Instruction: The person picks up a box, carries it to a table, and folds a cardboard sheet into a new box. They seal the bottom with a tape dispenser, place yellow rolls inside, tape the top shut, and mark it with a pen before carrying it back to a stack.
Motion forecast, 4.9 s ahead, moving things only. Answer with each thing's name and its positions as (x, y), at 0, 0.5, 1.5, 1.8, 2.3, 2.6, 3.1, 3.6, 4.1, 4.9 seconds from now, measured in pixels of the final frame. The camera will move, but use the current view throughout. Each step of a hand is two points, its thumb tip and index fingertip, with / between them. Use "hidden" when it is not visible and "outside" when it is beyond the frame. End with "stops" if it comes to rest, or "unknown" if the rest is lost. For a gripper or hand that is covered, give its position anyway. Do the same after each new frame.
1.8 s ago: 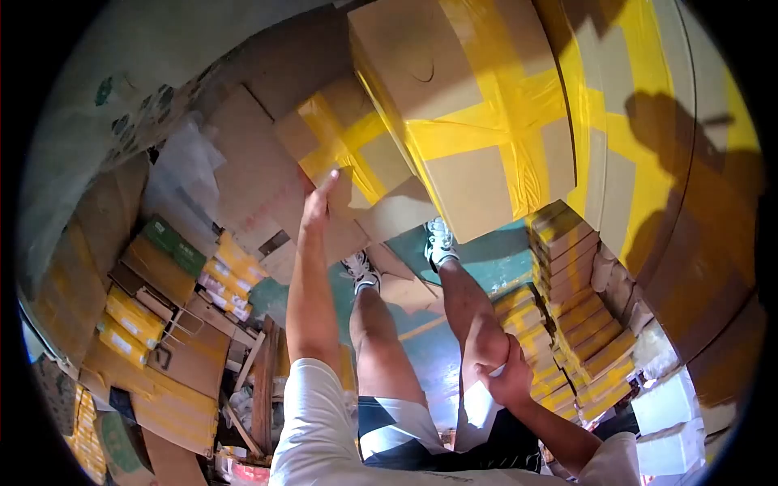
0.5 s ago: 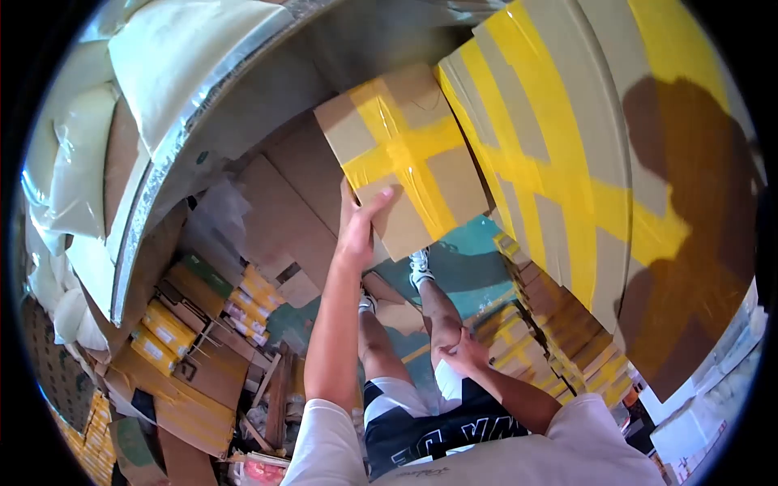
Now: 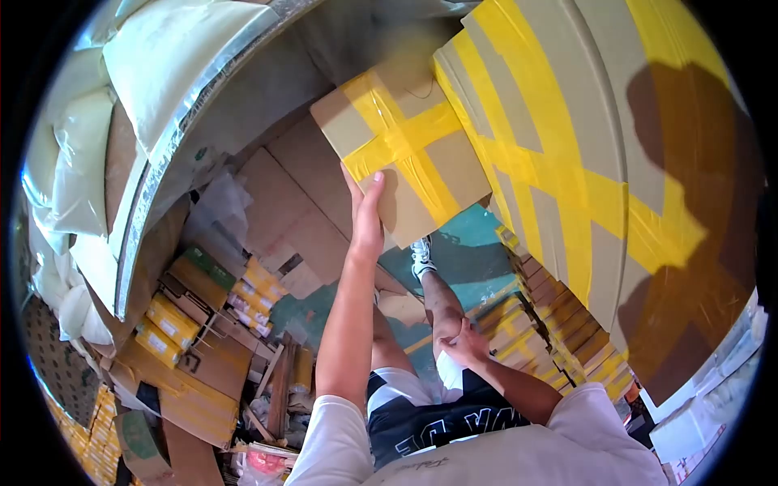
left hand: (379, 175)/(352, 161) (380, 198)/(347, 176) (291, 423)/(292, 411) (369, 459)/(384, 453) (531, 418)/(534, 413) (501, 417)/(501, 413) (495, 455)/(491, 453) outside outside outside
right hand: (442, 341)/(467, 318) (448, 342)/(469, 322) (479, 362)/(483, 351) (473, 317)/(479, 317) (405, 365)/(415, 366) (404, 433)/(407, 430) outside/(432, 485) outside outside outside

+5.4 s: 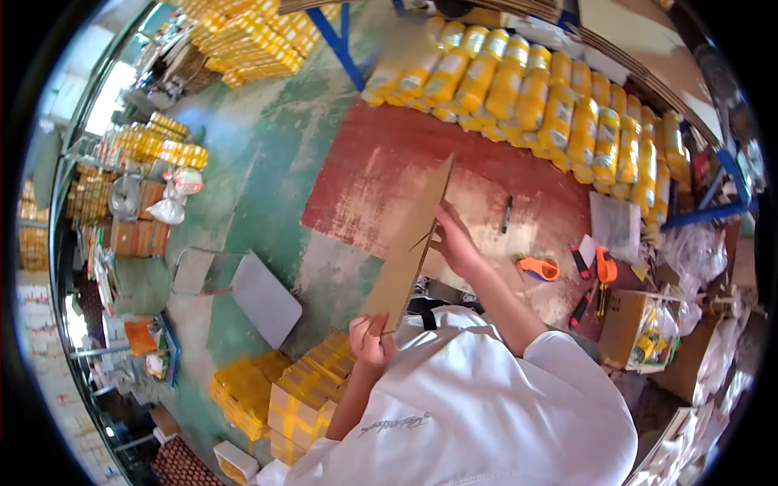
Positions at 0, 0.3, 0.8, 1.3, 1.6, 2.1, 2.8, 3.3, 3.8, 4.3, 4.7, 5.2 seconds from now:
plain brown cardboard box: (410, 247) (435, 221) (434, 212) (433, 217) (431, 199) (443, 215) (451, 216) (452, 216) (452, 225) stops
left hand: (382, 324)/(381, 314) (391, 271)/(389, 256) (382, 263)/(384, 244) (388, 244)/(394, 234) (366, 214)/(366, 207) (400, 214)/(393, 201) (424, 229)/(423, 212) (425, 241)/(425, 224) (434, 235)/(414, 208) (424, 219)/(415, 207) (427, 216)/(414, 195) (431, 214)/(411, 198)
right hand: (438, 206)/(436, 199) (462, 205)/(460, 196) (430, 204)/(448, 195) (428, 211)/(451, 197) (452, 223)/(482, 211) (472, 251)/(489, 225) (464, 263)/(473, 238) (465, 223)/(482, 200) (473, 238)/(488, 206) (470, 244)/(483, 227) (473, 240)/(483, 220) (477, 234)/(506, 212)

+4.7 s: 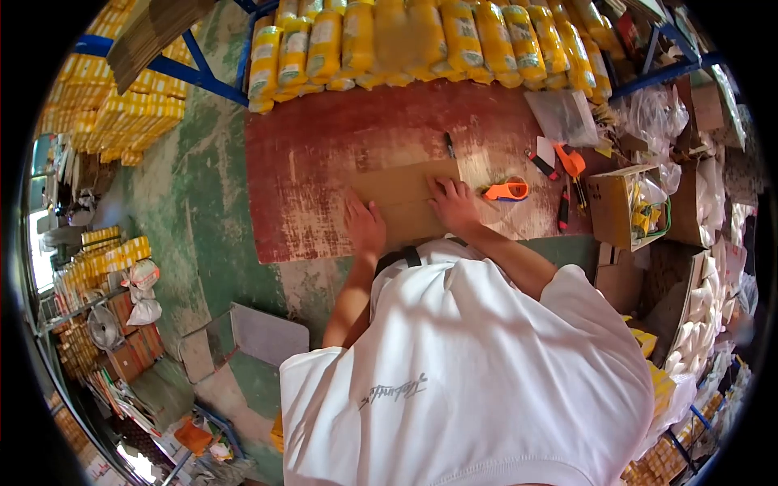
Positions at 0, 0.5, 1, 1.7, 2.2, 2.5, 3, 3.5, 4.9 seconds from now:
plain brown cardboard box: (406, 202) (404, 200) (411, 193) (425, 194) (417, 194) (401, 200) (398, 207) (398, 207) (405, 203)
orange and blue tape dispenser: (506, 191) (506, 191) (506, 191) (510, 190) (499, 192) (434, 202) (404, 194) (426, 196) (414, 196)
left hand: (373, 203)/(349, 189) (376, 199)/(349, 192) (381, 196)/(346, 189) (387, 202)/(387, 194) (398, 205)/(395, 198) (383, 200)/(387, 197) (372, 196)/(377, 199) (361, 201)/(363, 208) (373, 212)/(354, 196)
right hand: (431, 203)/(432, 179) (432, 197)/(452, 161) (432, 194)/(468, 164) (486, 200)/(502, 181) (497, 200)/(506, 190) (437, 207)/(438, 192) (390, 206)/(414, 199) (413, 207)/(437, 197) (401, 206)/(426, 195)

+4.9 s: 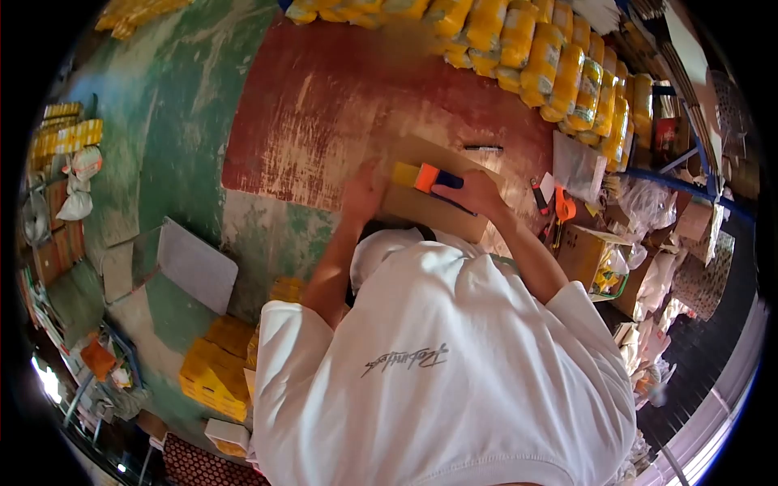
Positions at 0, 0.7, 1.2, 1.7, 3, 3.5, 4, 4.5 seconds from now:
plain brown cardboard box: (435, 188) (455, 192) (468, 195) (474, 197) (498, 204) (483, 167) (426, 184) (425, 190)
orange and blue tape dispenser: (439, 182) (493, 202) (501, 213) (510, 220) (517, 225) stops
left hand: (390, 181)/(375, 155) (429, 209)/(411, 158) (459, 230)/(455, 172) (474, 239)/(491, 195) (503, 207)/(505, 183) (379, 175)/(378, 163) (373, 161)/(384, 164) (341, 28)/(326, 18)
right hand: (435, 191)/(456, 189) (492, 211)/(510, 216) (502, 221)/(517, 226) (515, 231)/(521, 233) (514, 234)/(526, 228) (542, 219)/(518, 210) (478, 186)/(468, 181) (548, 156)/(545, 152)

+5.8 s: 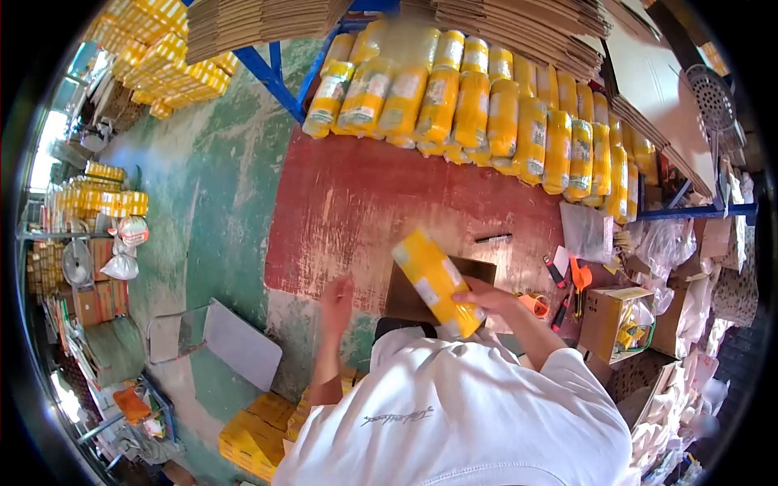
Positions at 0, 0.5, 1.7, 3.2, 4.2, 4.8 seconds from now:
yellow wrapped roll: (436, 282) (424, 295) (415, 298) (415, 298) hidden hidden
yellow wrapped roll: (366, 97) (366, 97) (442, 292) (465, 293) (465, 293) hidden
left hand: (352, 282)/(350, 278) (365, 147)/(348, 138) (386, 305)/(367, 282) (426, 302)/(416, 284) (417, 299)/(405, 271) (422, 287)/(417, 270)
right hand: (453, 298)/(441, 286) (440, 311)/(432, 281) (447, 307)/(439, 293) (468, 326)/(488, 301) (461, 295)/(471, 269) (450, 318)/(462, 290)

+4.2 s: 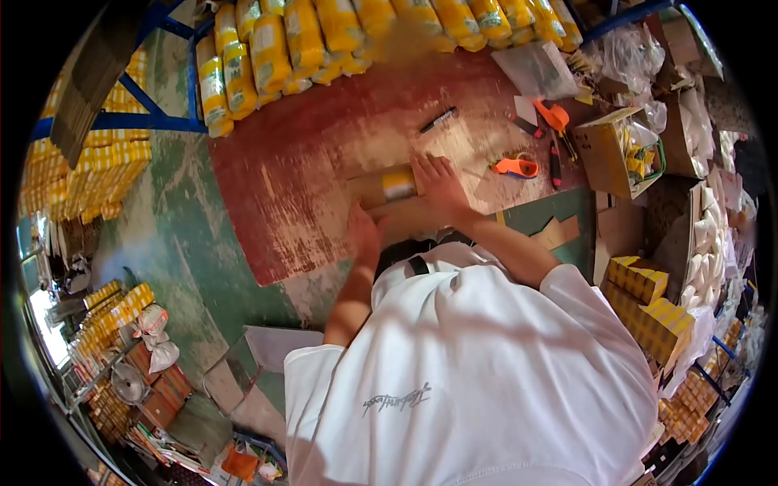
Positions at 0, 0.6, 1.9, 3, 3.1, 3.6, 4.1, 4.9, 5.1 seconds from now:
plain brown cardboard box: (396, 200) (401, 195) (386, 203) stops
orange and blue tape dispenser: (515, 166) (515, 166) (378, 208) (385, 196) (388, 197) (393, 195) (388, 198) (392, 195) (413, 191)
left hand: (387, 218)/(358, 197) (386, 204)/(371, 190) (360, 201)/(368, 200) (334, 206)/(333, 206) (335, 210)/(335, 211) (342, 208)/(341, 209) (346, 209)/(336, 202) (393, 224)/(351, 191) (393, 222)/(353, 190)
right hand: (421, 190)/(415, 158) (428, 219)/(423, 185) (382, 219)/(394, 206) (388, 205)/(410, 196) (391, 206)/(412, 195) (396, 206)/(418, 193) (389, 209)/(408, 191) (392, 206)/(410, 189) (410, 202)/(427, 185)

